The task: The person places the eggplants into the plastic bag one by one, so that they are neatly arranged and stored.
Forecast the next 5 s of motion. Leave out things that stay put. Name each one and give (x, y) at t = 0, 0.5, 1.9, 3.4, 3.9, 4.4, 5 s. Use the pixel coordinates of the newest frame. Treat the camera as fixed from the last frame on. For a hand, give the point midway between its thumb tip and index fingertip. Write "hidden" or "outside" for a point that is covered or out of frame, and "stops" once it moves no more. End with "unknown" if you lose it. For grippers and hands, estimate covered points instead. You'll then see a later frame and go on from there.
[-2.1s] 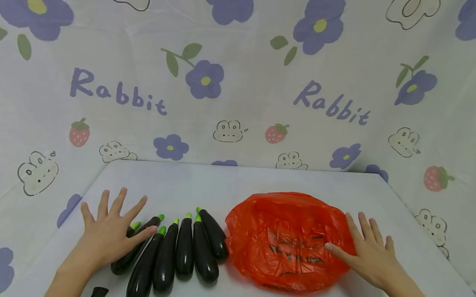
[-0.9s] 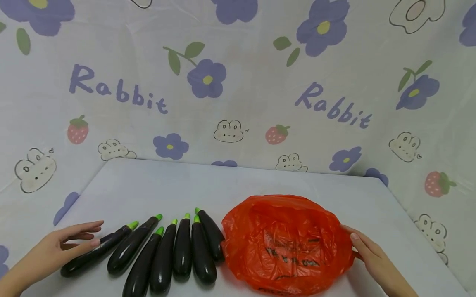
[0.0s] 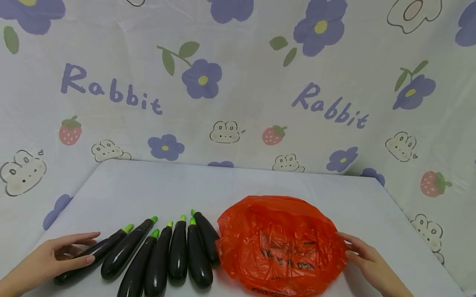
dark purple eggplant with green stem: (89, 257) (87, 265) (81, 261) (100, 280) (140, 273) (187, 249) (221, 242)
left hand: (116, 235) (115, 239) (114, 227) (137, 219) (170, 215) (203, 215) (231, 216)

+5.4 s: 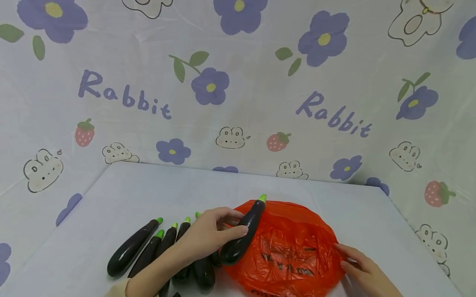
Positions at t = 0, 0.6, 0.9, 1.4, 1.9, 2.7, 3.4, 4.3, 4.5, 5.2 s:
dark purple eggplant with green stem: (242, 233) (268, 247) (280, 253) (297, 254) (306, 253) (311, 250) (310, 250) (310, 250) (310, 250) (312, 253)
left hand: (250, 216) (274, 231) (283, 238) (297, 238) (304, 239) stops

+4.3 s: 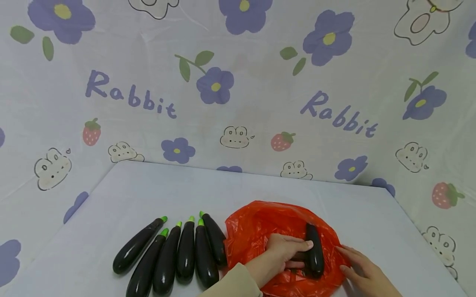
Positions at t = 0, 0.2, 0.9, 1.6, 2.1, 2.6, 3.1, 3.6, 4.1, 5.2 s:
left hand: (307, 234) (307, 234) (308, 237) (288, 223) (225, 205) (161, 205) (147, 213) (144, 218) (145, 219) (149, 224)

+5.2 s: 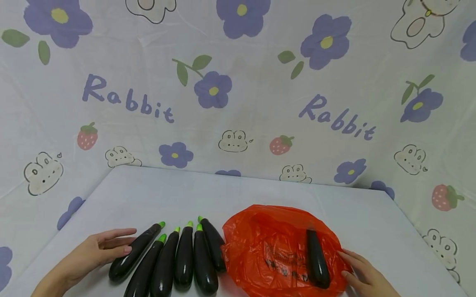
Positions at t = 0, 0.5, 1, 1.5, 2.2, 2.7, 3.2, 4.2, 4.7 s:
dark purple eggplant with green stem: (135, 252) (135, 252) (136, 252) (134, 252) (132, 246) (131, 241) (132, 236) (143, 236) (146, 238)
left hand: (147, 229) (149, 232) (149, 234) (147, 233) (147, 229) (145, 224) (144, 221) (152, 220) (155, 221)

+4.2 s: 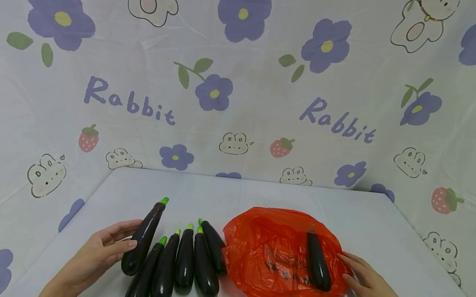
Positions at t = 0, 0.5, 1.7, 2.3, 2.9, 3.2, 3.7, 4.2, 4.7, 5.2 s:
dark purple eggplant with green stem: (144, 238) (146, 240) (198, 238) (244, 242) (272, 247) (287, 254) (292, 264) (298, 260) stops
left hand: (153, 222) (156, 223) (204, 220) (247, 224) (273, 230) (288, 237) (295, 247) stops

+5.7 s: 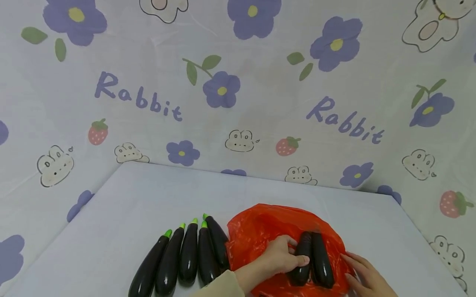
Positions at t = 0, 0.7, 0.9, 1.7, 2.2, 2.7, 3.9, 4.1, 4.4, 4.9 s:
dark purple eggplant with green stem: (149, 267) (149, 267) (149, 267) (149, 267) (149, 267) (149, 267) (149, 267) (149, 267) (160, 267) (164, 269)
left hand: (300, 245) (305, 243) (306, 239) (231, 225) (173, 217) (169, 226) (166, 230) (167, 232) stops

